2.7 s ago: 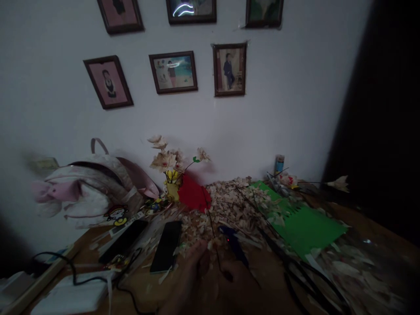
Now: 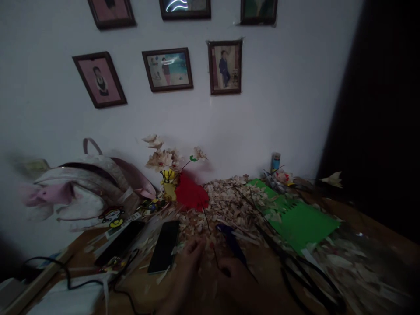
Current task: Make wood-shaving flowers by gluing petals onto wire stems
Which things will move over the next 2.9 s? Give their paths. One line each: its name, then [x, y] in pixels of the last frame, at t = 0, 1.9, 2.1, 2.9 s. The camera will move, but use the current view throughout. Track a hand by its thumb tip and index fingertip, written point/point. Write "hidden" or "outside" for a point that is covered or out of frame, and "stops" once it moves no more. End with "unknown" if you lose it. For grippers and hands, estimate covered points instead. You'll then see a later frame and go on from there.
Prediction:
thin brown wire stem: [209, 232] [212, 218] [219, 218] [219, 221]

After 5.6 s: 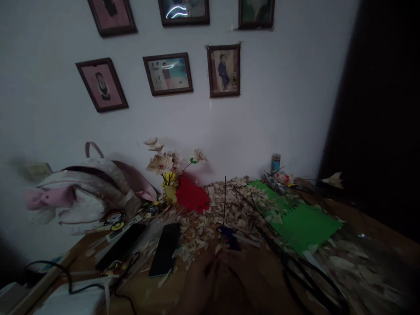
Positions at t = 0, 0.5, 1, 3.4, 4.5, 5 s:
thin brown wire stem: [224, 219] [223, 222] [222, 226] hidden [221, 230] [220, 230]
left hand: [218, 259]/[223, 264] [223, 261]/[230, 265] [224, 260]/[231, 271] [215, 251]/[215, 261] [216, 252]/[214, 263] unknown
right hand: [224, 257]/[217, 259] [221, 256]/[220, 265] [221, 256]/[225, 269] unknown

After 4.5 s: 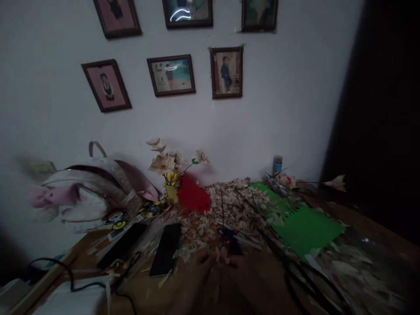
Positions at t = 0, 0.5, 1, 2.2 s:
thin brown wire stem: [222, 231] [221, 231] hidden [214, 240]

